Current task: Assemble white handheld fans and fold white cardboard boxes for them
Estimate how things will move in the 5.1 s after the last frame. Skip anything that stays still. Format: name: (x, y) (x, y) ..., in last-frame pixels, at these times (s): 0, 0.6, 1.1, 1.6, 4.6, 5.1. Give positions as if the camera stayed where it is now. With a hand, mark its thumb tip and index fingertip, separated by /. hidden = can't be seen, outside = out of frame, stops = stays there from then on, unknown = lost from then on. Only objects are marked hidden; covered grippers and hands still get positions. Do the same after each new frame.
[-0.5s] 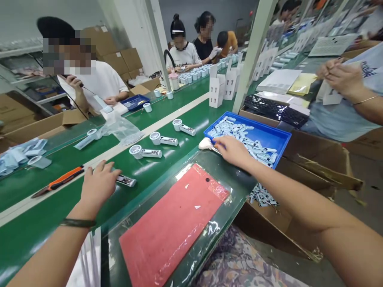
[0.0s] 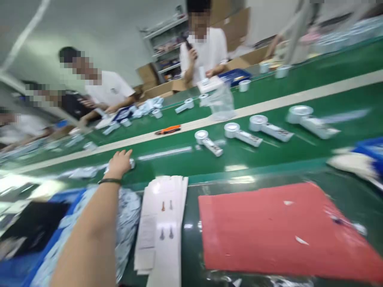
white handheld fan: hidden (143, 157) (260, 231) (240, 216) (209, 134) (209, 134)
small pale blue fan handle cover: (325, 185) (272, 202) (285, 206) (245, 212) hidden (251, 197)

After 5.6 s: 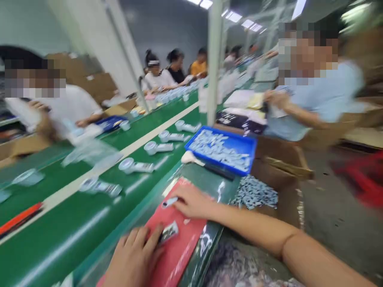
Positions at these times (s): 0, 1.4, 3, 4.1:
white handheld fan: (165, 234) (171, 252) (112, 182) (112, 182)
small pale blue fan handle cover: (170, 203) (168, 254) hidden hidden
left hand: (155, 249)/(162, 232) (159, 271)/(164, 253) outside outside
right hand: (176, 203)/(168, 202) (169, 260)/(157, 255) (180, 178)/(177, 177) outside

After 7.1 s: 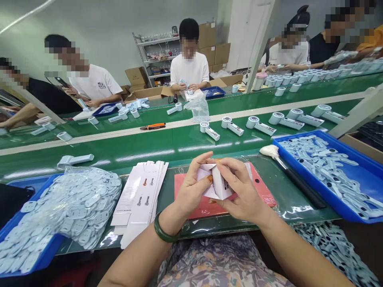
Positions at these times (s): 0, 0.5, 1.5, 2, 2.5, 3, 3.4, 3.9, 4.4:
white cardboard box: (214, 181) (221, 175) (190, 120) (197, 116) stops
white cardboard box: (144, 198) (144, 198) (144, 198) (144, 207) (147, 239) (194, 258) (190, 226) (231, 229) (235, 229)
left hand: (214, 179)/(211, 157) (217, 201)/(200, 153) (155, 200)/(141, 185) (153, 219)/(146, 195) (139, 209)/(138, 190) outside/(191, 237) (182, 246)/(169, 193) (204, 232)/(194, 194) (204, 226)/(195, 196)
right hand: (211, 193)/(216, 167) (225, 195)/(222, 148) (184, 133)/(195, 126) (169, 174)/(171, 178) (178, 212)/(171, 203) (201, 236)/(196, 229) (203, 246)/(194, 229) (230, 191)/(211, 199) (236, 219)/(214, 158)

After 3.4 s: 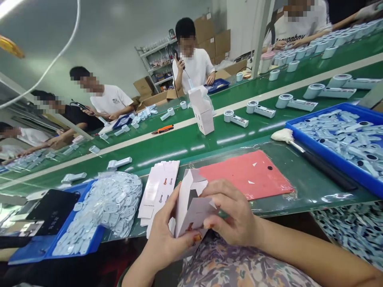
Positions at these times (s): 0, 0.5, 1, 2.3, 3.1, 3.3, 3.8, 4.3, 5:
white cardboard box: (193, 206) (212, 199) (201, 191) (193, 170) (201, 147) (202, 134) (200, 113) (212, 112) (212, 112)
white cardboard box: (162, 190) (162, 190) (162, 190) (162, 190) (162, 190) (162, 190) (162, 190) (171, 200) (206, 245)
left hand: (196, 230)/(180, 185) (213, 216)/(197, 182) (206, 206)/(196, 182) (174, 171)/(189, 142) (182, 157)/(175, 149) (192, 156)/(185, 152) (173, 200)/(162, 186) (170, 210)/(157, 190) (200, 259)/(204, 227)
right hand: (209, 224)/(201, 211) (230, 176)/(215, 186) (232, 198)/(211, 148) (228, 202)/(222, 148) (209, 171)/(203, 163) (203, 142)/(205, 139) (203, 130)/(212, 124) (186, 179)/(182, 178) (222, 251)/(214, 248)

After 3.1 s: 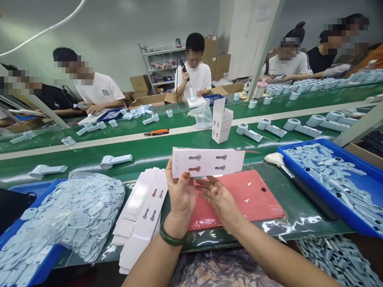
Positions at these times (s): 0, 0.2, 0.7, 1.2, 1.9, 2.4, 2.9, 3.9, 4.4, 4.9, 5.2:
white cardboard box: (208, 162) (207, 147) (202, 124) (214, 124) stops
white cardboard box: (147, 209) (147, 209) (147, 209) (160, 216) (197, 276) (186, 236) (206, 229) (198, 205) (214, 207) (218, 202) (222, 199)
left hand: (186, 170)/(175, 157) (194, 169)/(184, 162) (160, 214)/(150, 196) (158, 228)/(146, 202) outside/(197, 252) (188, 257)/(171, 201) (207, 246)/(212, 222) (215, 226)/(206, 218) (214, 208)/(207, 187) (218, 204)/(212, 181) (218, 205)/(216, 178)
right hand: (213, 189)/(203, 178) (207, 155)/(206, 151) (203, 140)/(211, 136) (181, 192)/(176, 190) (215, 284)/(206, 279) (212, 247)/(205, 224) (218, 216)/(210, 207) (254, 233)/(226, 159) (215, 231)/(223, 185) (216, 222)/(223, 186) (217, 221)/(227, 186)

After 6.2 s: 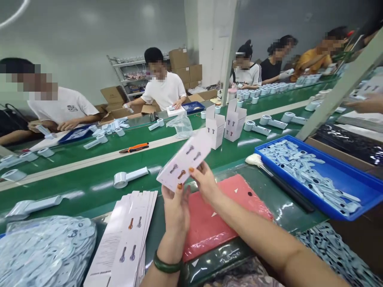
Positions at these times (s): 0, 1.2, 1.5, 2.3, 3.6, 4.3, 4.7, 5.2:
white cardboard box: (186, 159) (203, 129) stops
white cardboard box: (130, 238) outside outside (197, 274) (200, 251) (210, 243) (212, 236) (202, 228)
left hand: (179, 183)/(167, 176) outside/(118, 259) outside outside/(163, 253) (203, 260)/(206, 262) (197, 263)/(187, 231) (210, 235)/(204, 212) (170, 240)/(176, 186)
right hand: (187, 167)/(191, 160) (179, 274)/(173, 252) outside (229, 236)/(211, 224) (205, 239)/(199, 236) (215, 272)/(218, 215) (216, 256)/(217, 209) (210, 249)/(211, 197)

